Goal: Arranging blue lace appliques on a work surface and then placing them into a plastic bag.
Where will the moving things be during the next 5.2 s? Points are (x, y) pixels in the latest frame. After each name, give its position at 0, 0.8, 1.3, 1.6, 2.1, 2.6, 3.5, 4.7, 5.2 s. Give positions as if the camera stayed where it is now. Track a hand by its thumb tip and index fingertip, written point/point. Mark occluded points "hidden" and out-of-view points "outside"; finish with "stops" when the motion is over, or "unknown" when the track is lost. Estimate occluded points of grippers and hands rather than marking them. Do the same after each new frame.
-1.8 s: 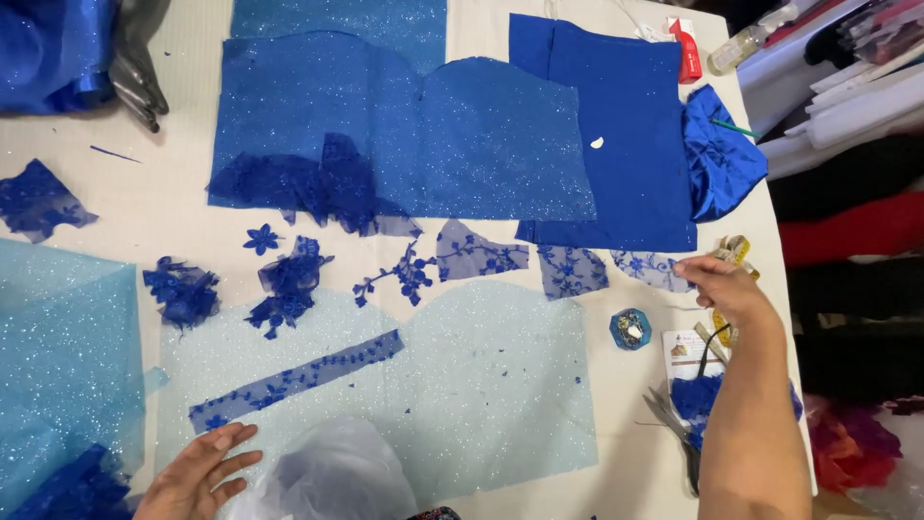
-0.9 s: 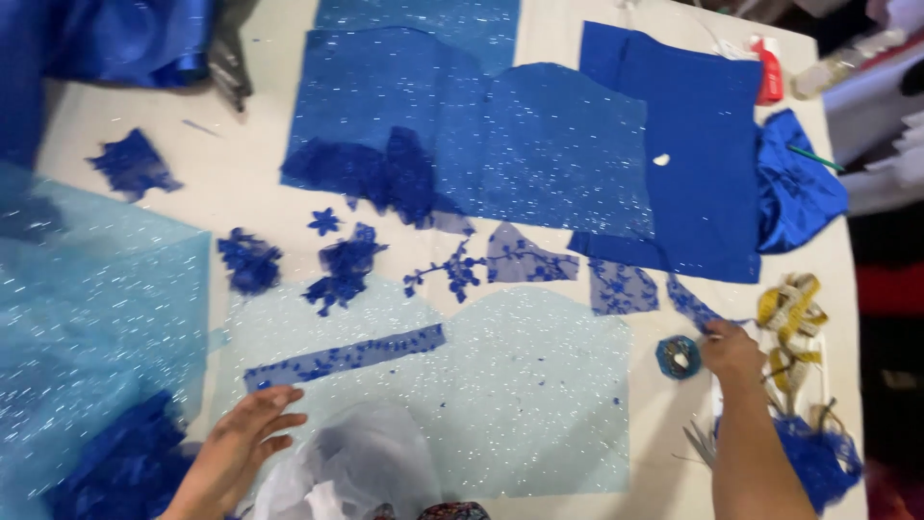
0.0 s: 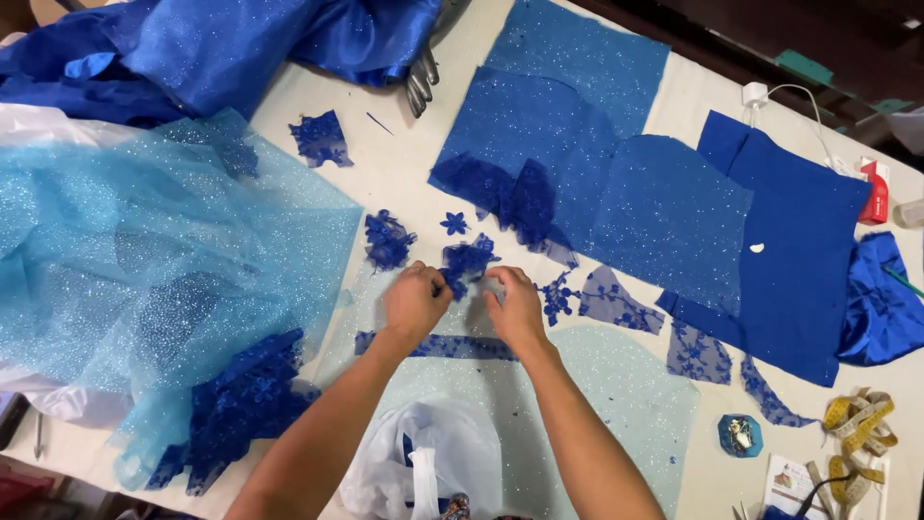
blue floral lace branch applique: (468, 260) (424, 266) (424, 259) (421, 262) (430, 273) (469, 318) (512, 264) (506, 251) (507, 251)
small blue leafy lace piece: (453, 280) (396, 298) (390, 279) (392, 280) (386, 260) (411, 279) stops
left hand: (447, 293)/(439, 293) (381, 280)/(377, 285) (381, 289)/(389, 275) (388, 289)/(393, 278) (379, 267)/(389, 275) (416, 289)/(402, 266) (477, 232)/(490, 265) (483, 228)/(495, 213) (492, 271)/(500, 263)
right hand: (489, 295)/(488, 275) (447, 271)/(443, 265) (448, 254)/(450, 235) (409, 291)/(417, 284) (437, 296)/(443, 296) (482, 325)/(486, 326) (521, 264)/(528, 256) (511, 274)/(517, 271) (513, 282)/(514, 280)

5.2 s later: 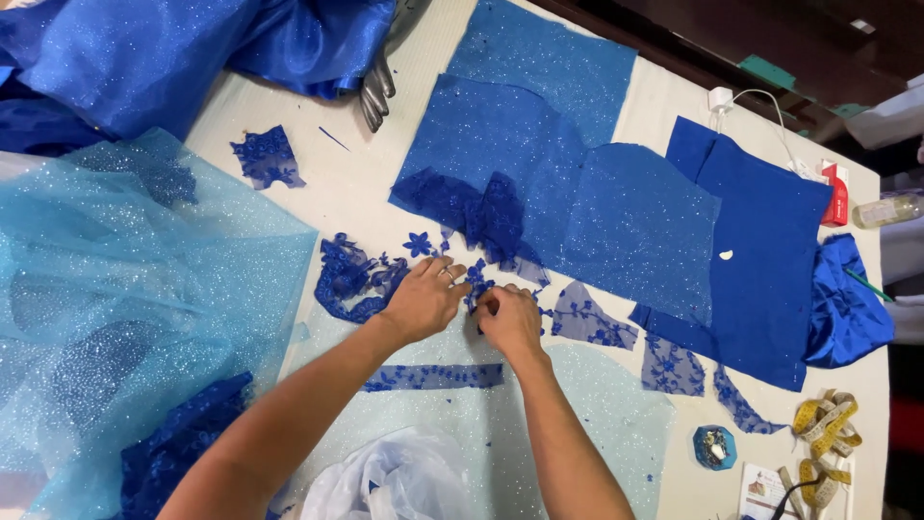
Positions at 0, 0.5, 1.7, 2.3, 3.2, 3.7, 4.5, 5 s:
sheer blue mesh scrap: hidden hidden (393, 286) (395, 285) (399, 284) (376, 295) (377, 375) (405, 401)
left hand: (457, 299)/(466, 289) (463, 310)/(465, 289) (347, 335)/(352, 330) (403, 308)/(390, 298) (388, 295)/(390, 286) (361, 287)/(371, 280) (362, 355)/(369, 349) (372, 372)/(370, 354)
right hand: (481, 308)/(482, 305) (493, 301)/(489, 293) (511, 357)/(506, 345) (419, 327)/(417, 305) (433, 319)/(422, 295) (422, 332)/(426, 304) (404, 434)/(411, 428) (455, 432)/(464, 432)

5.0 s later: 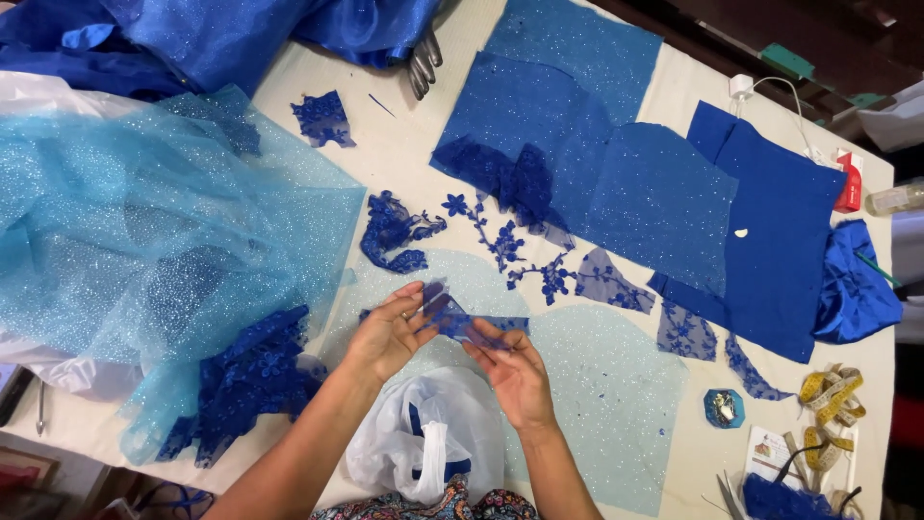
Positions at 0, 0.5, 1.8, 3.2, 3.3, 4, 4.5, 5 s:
sheer blue mesh scrap: (455, 318) (502, 333) (518, 361) (520, 337) (522, 340) (542, 390) (551, 395) (552, 394)
small curled blue lace sprig: (426, 225) (426, 225) (447, 214) (491, 313) (488, 316) (518, 334) (514, 332) (498, 302)
left hand: (422, 298)/(419, 285) (427, 311)/(421, 299) (441, 206)/(445, 212) (477, 282)/(512, 289) (480, 291)/(508, 295) (492, 305)/(513, 308) (487, 326)/(491, 327) (495, 306)/(496, 311)
right hand: (495, 352)/(504, 350) (541, 357)/(535, 350) (529, 371)/(529, 344) (477, 329)/(491, 311) (488, 324)/(489, 318) (521, 344)/(511, 344) (528, 349)/(518, 346) (528, 344)/(521, 344)

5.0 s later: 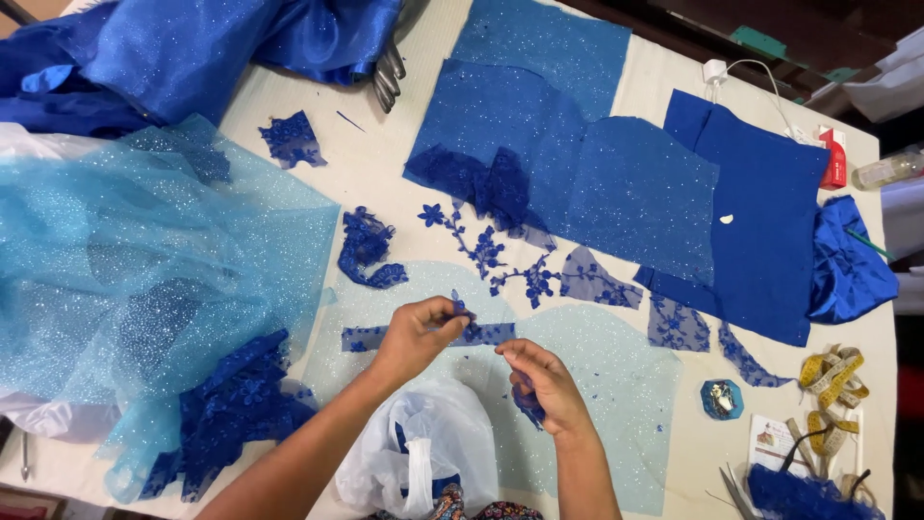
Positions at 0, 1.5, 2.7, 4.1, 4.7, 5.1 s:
sheer blue mesh scrap: (528, 404) (523, 426) (514, 429) stops
small curled blue lace sprig: (463, 316) (409, 228) stops
left hand: (466, 318)/(468, 324) (397, 205)/(388, 218) (380, 261)/(395, 247) (389, 261)/(381, 260) (399, 249)/(399, 243) (381, 245)/(380, 230)
right hand: (504, 354)/(498, 355) (499, 380)/(494, 380) (489, 386)/(482, 385) stops

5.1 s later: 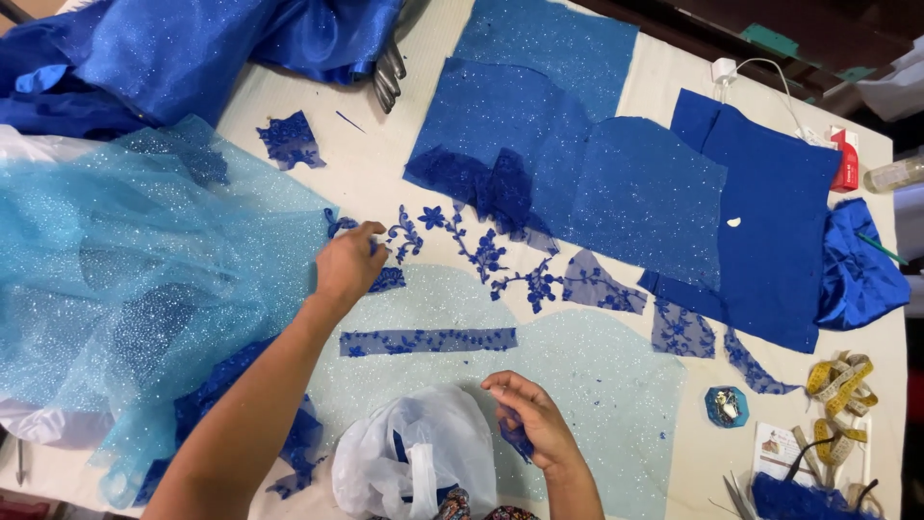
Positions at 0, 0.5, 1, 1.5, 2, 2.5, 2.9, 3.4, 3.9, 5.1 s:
sheer blue mesh scrap: (515, 436) (511, 432) (514, 419) (492, 434) (503, 475) (515, 514) (520, 515) (535, 500) (542, 504) (574, 496)
long ragged blue mesh scrap: (335, 246) (340, 266) (340, 271) (338, 291) (427, 425) (480, 425) (490, 423) (495, 434) (486, 440) (514, 424)
left hand: (380, 246)/(380, 231) (308, 279)/(308, 266) (308, 296)/(318, 298) (319, 279)/(310, 286) (391, 418)/(388, 426) (425, 400)/(421, 385) (469, 433)/(463, 425) (493, 450)/(499, 443) (487, 450)/(494, 447) (455, 408)/(453, 441)
right hand: (491, 391)/(485, 391) (496, 384)/(484, 383) (534, 401)/(517, 367) (511, 425)/(509, 396) (482, 458)/(509, 383) (502, 452)/(517, 447) (510, 435)/(522, 430) (521, 437)/(506, 390) (504, 454)/(502, 413) (575, 419)/(567, 413)

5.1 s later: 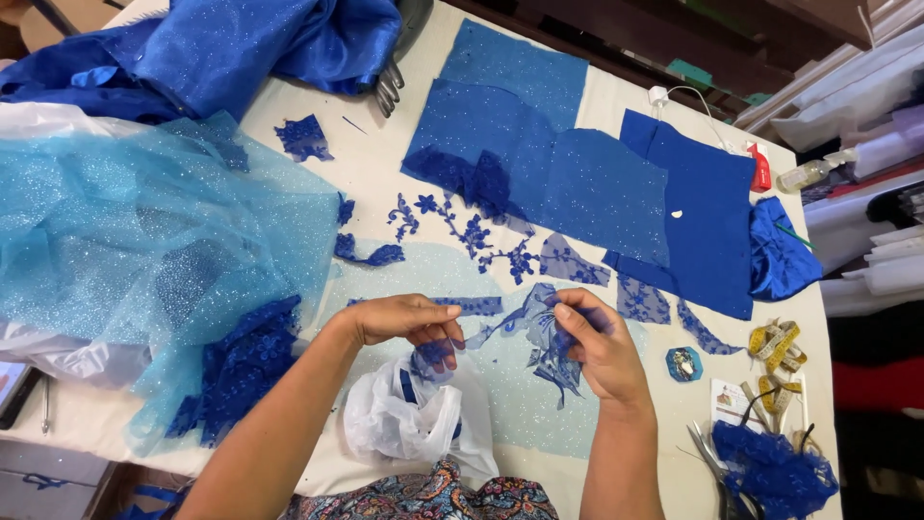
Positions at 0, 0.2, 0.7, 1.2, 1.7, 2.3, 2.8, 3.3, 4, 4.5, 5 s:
sheer blue mesh scrap: (559, 368) (567, 370) (575, 369) (574, 410) (573, 408) (575, 404) (577, 401) (558, 412) (554, 384) (500, 387) (412, 410)
long ragged blue mesh scrap: (508, 325) (514, 325) (525, 338) (500, 355) (496, 348) (495, 364) (500, 339) (510, 352) (552, 373) (500, 387) (412, 410)
white plastic bag: (416, 413) (416, 413) (416, 413) (416, 413) (416, 413) (416, 413) (416, 413) (416, 413) (418, 402) (413, 400) (421, 381)
left hand: (462, 308)/(459, 343) (454, 305)/(463, 349) (448, 363)/(458, 357) (406, 349)/(408, 354) (398, 349)/(401, 359) (422, 351)/(431, 351) (416, 346)/(442, 355) (455, 373)/(470, 357) (443, 440)/(434, 438) (408, 436)/(415, 355) (403, 442)/(395, 439)
right hand: (556, 307)/(549, 308) (570, 309)/(555, 300) (593, 311)/(579, 298) (561, 352)/(556, 341) (564, 352)/(558, 338) (583, 346)/(573, 338) (601, 336)/(587, 324) (538, 388)/(535, 357) (585, 363)/(589, 373) (543, 361)/(542, 367) (390, 452)/(388, 436)

